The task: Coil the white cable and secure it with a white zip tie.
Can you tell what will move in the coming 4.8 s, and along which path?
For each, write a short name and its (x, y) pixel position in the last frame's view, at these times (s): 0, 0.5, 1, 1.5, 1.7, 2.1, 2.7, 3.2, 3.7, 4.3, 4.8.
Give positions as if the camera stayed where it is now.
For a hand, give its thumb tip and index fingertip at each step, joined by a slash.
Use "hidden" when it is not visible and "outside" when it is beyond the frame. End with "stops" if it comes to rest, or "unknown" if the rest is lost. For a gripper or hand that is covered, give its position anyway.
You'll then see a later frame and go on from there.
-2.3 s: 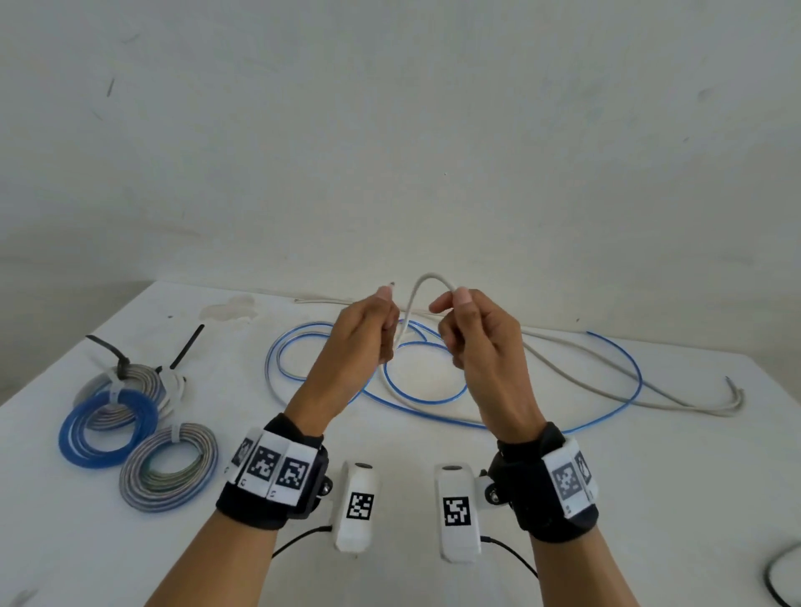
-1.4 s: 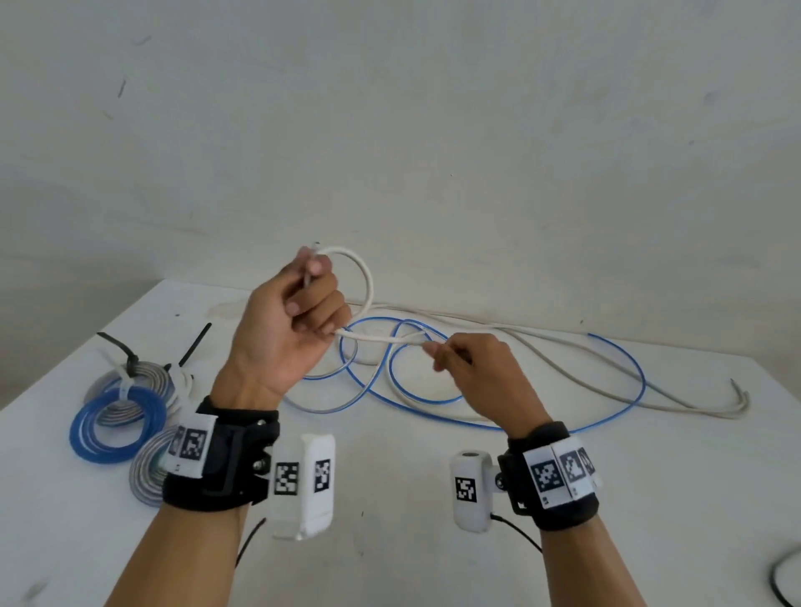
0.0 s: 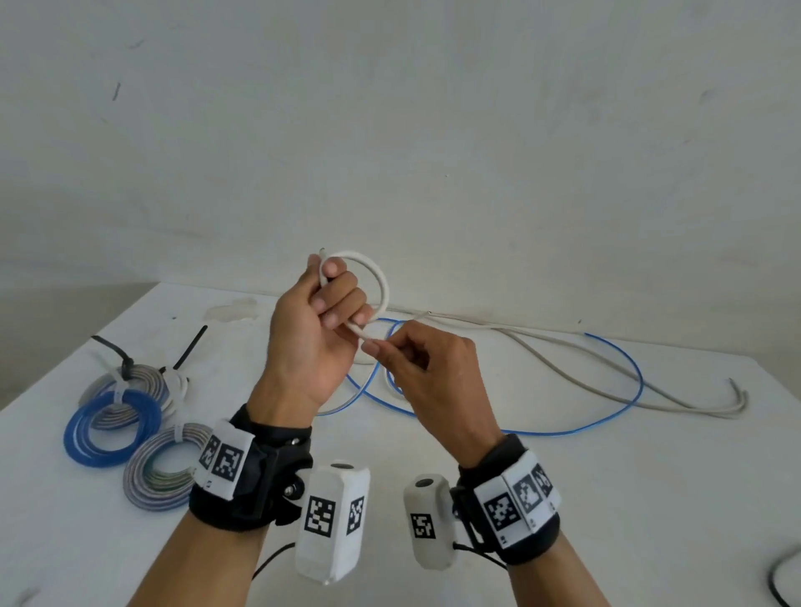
white cable: (383, 290) (391, 298) (365, 306) (378, 303) (353, 289) (330, 303) (403, 338) (365, 293) (372, 303) (372, 377) (374, 364)
left hand: (319, 256)/(331, 276) (342, 257)/(349, 295) (331, 267)/(334, 307) (360, 271)/(378, 316) (373, 280)/(366, 315) (319, 251)/(332, 274) (405, 289)/(367, 335) (393, 276)/(369, 319) (364, 263)/(361, 309) (371, 261)/(388, 355) (359, 274)/(364, 267)
right hand: (369, 341)/(390, 367) (418, 340)/(461, 377) (454, 316)/(472, 347) (396, 323)/(373, 321) (373, 346)/(355, 337) (366, 355)/(334, 322) (434, 311)/(439, 343) (387, 330)/(367, 313) (364, 341)/(378, 341) (381, 334)/(364, 307) (384, 326)/(377, 337)

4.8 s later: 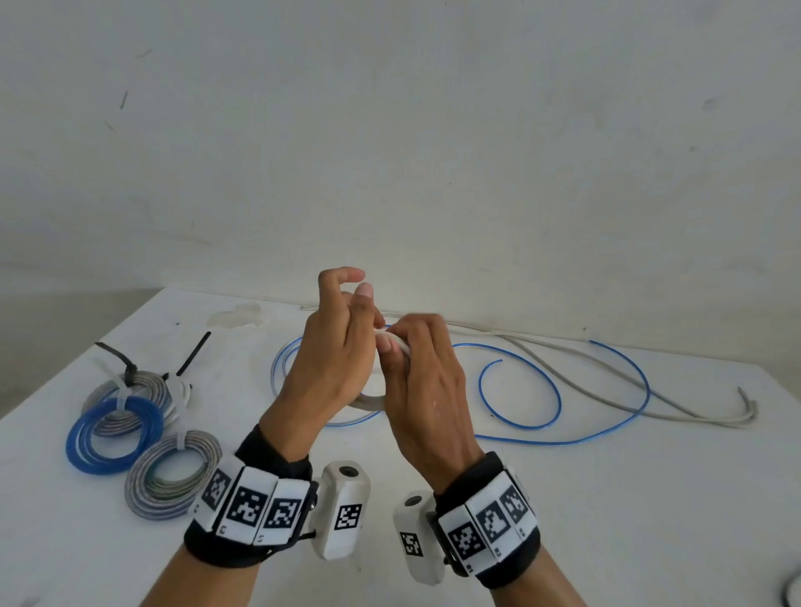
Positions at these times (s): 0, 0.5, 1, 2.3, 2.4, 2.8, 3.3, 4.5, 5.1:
white cable: (378, 373) (386, 407) (426, 370) (416, 351) (416, 350) (410, 351) (433, 349) (743, 571) (659, 514)
black zip tie: hidden hidden hidden hidden hidden hidden hidden outside (793, 584)
left hand: (364, 281)/(368, 275) (384, 309)/(394, 295) (415, 306)/(421, 337) (390, 298)/(388, 318) (391, 300)/(391, 320) (385, 302)/(391, 303) (401, 309)/(415, 319) (734, 492)/(754, 521) (649, 451)/(663, 469)
right hand: (388, 335)/(381, 345) (408, 323)/(416, 364) (457, 306)/(453, 331) (429, 321)/(428, 309) (425, 325)/(422, 304) (421, 347)/(403, 304) (459, 344)/(438, 306) outside outside

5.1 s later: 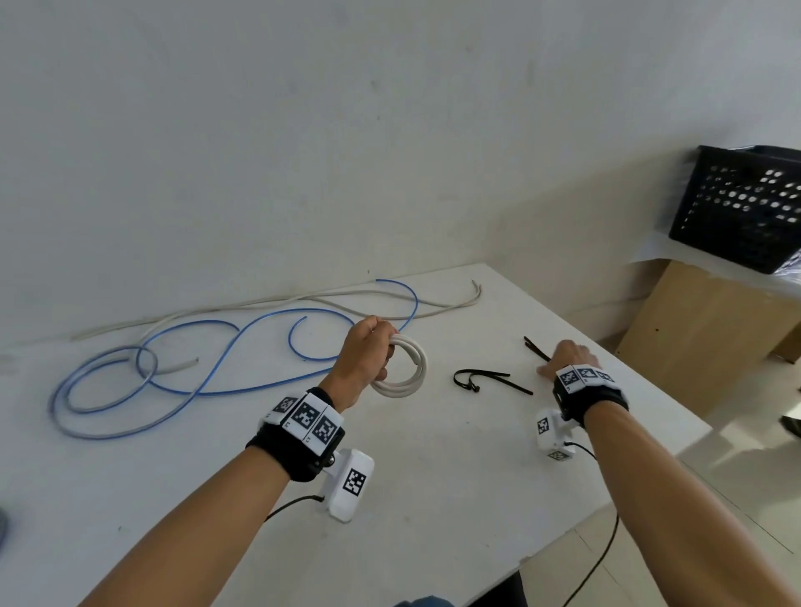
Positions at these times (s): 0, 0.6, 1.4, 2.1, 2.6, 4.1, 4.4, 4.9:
white cable: (399, 367) (342, 352) (238, 367) (222, 369) (214, 365) (203, 340) (217, 339) (254, 362)
white zip tie: hidden (386, 289) (236, 317) (221, 307) (224, 323) (200, 314) (218, 309) (262, 317)
left hand: (385, 331)/(393, 339) (322, 322)/(328, 330) (214, 336)/(221, 347) (200, 340)/(217, 347) (187, 334)/(207, 325) (181, 305)/(208, 303) (205, 311)/(217, 328) (243, 327)/(256, 339)
right hand: (542, 370)/(560, 365) (380, 299)/(387, 280) (224, 362)/(222, 324) (216, 340)/(207, 326) (220, 333)/(212, 331) (217, 321)/(217, 340) (226, 307)/(237, 304) (265, 282)/(261, 289)

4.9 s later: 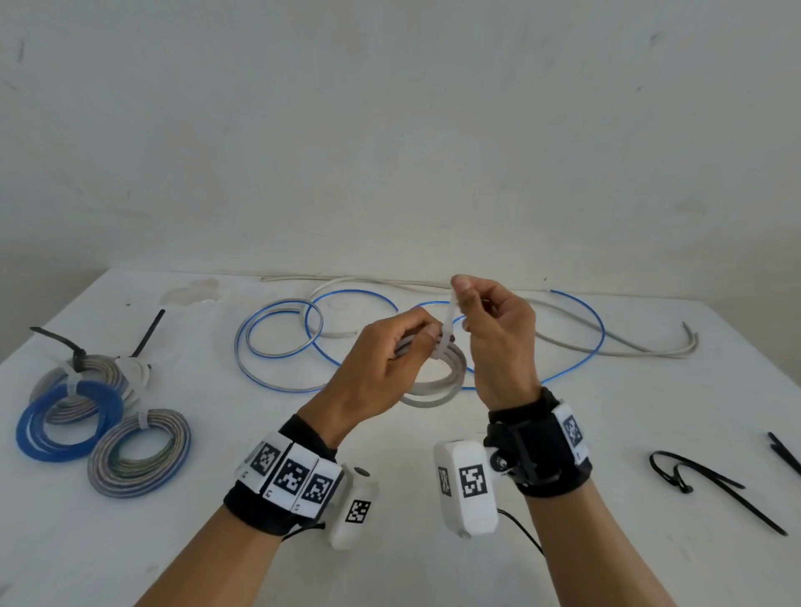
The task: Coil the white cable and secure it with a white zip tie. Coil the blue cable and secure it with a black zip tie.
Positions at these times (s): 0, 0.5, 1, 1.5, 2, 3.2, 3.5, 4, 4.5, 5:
white cable: (433, 373) (440, 375) (441, 378) (439, 381) (420, 370) (111, 446) (97, 458) (107, 461) stops
white zip tie: (448, 319) (449, 319) (455, 312) (454, 309) (414, 317) (133, 420) (120, 410) (99, 392) stops
blue cable: (313, 389) (313, 389) (313, 389) (313, 389) (313, 389) (313, 389) (313, 389) (313, 389) (302, 375) (394, 237)
left hand: (431, 329)/(440, 346) (427, 323)/(437, 349) (450, 319)/(452, 342) (448, 325)/(448, 343) (428, 315)/(419, 333) (89, 446)/(106, 432) (56, 467)/(62, 459) (94, 405)/(69, 406) (310, 385)/(312, 364) (295, 277)/(282, 309)
right hand: (464, 280)/(455, 286) (461, 279)/(446, 289) (467, 276)/(450, 288) (461, 279)/(454, 289) (437, 294)/(427, 300) (132, 430)/(144, 402) (122, 447)/(142, 427) (168, 405)/(198, 399) (317, 367)/(314, 369) (530, 223)/(514, 245)

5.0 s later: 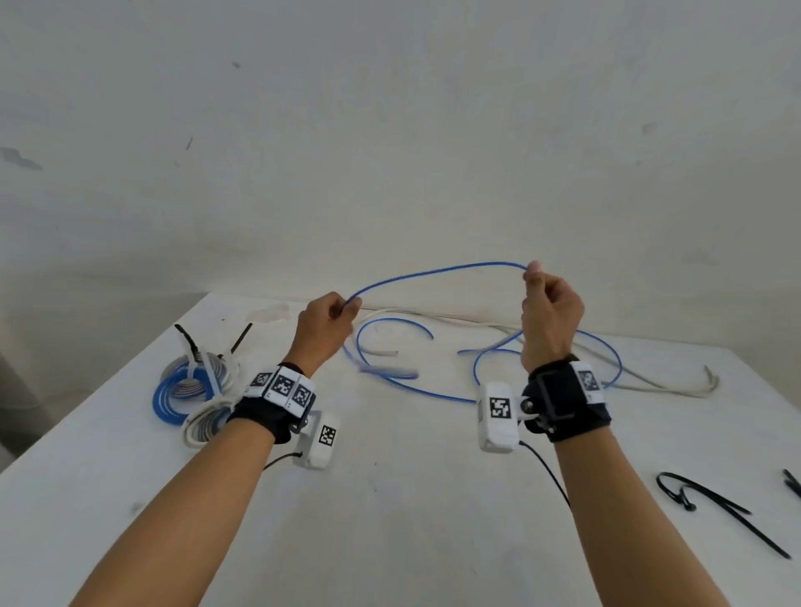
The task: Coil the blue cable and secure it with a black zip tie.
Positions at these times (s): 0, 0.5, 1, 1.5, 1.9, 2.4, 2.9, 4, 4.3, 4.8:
blue cable: (432, 270) (413, 307) (436, 305) (408, 334) (384, 314) (407, 320) (416, 312) (426, 296) (434, 309) (423, 329)
left hand: (356, 300)/(344, 323) (353, 290)/(367, 301) (372, 289)/(385, 296) (342, 302)/(354, 302) (320, 297)/(329, 289) (354, 282)/(371, 276) (377, 288)/(384, 300) (392, 288)/(398, 272) (401, 293)/(406, 283) (414, 328)/(419, 318)
right hand: (537, 264)/(524, 280) (446, 305)/(445, 317) (448, 317)/(453, 303) (430, 349)/(406, 354) (442, 318)/(455, 331) (433, 319)/(419, 332) (466, 303)/(477, 284) (449, 302)/(444, 297) (440, 309)/(428, 301) (423, 316)/(424, 289)

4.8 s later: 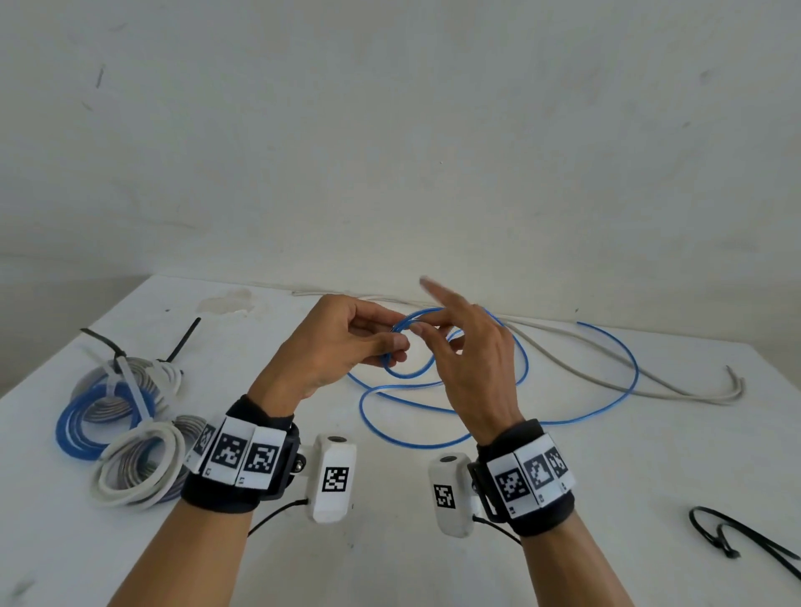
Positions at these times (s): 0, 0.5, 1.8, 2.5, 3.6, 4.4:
blue cable: (417, 344) (406, 321) (394, 314) (388, 317) (387, 339) (397, 347)
left hand: (405, 337)/(411, 324) (386, 307)/(393, 293) (372, 270)/(379, 297) (372, 266)/(367, 306) (388, 273)/(383, 325) (392, 292)/(396, 333)
right hand: (416, 322)/(418, 286) (441, 303)/(435, 297) (414, 309)/(425, 310) (419, 307)/(411, 289) (410, 313)/(415, 311) (419, 318)/(400, 303)

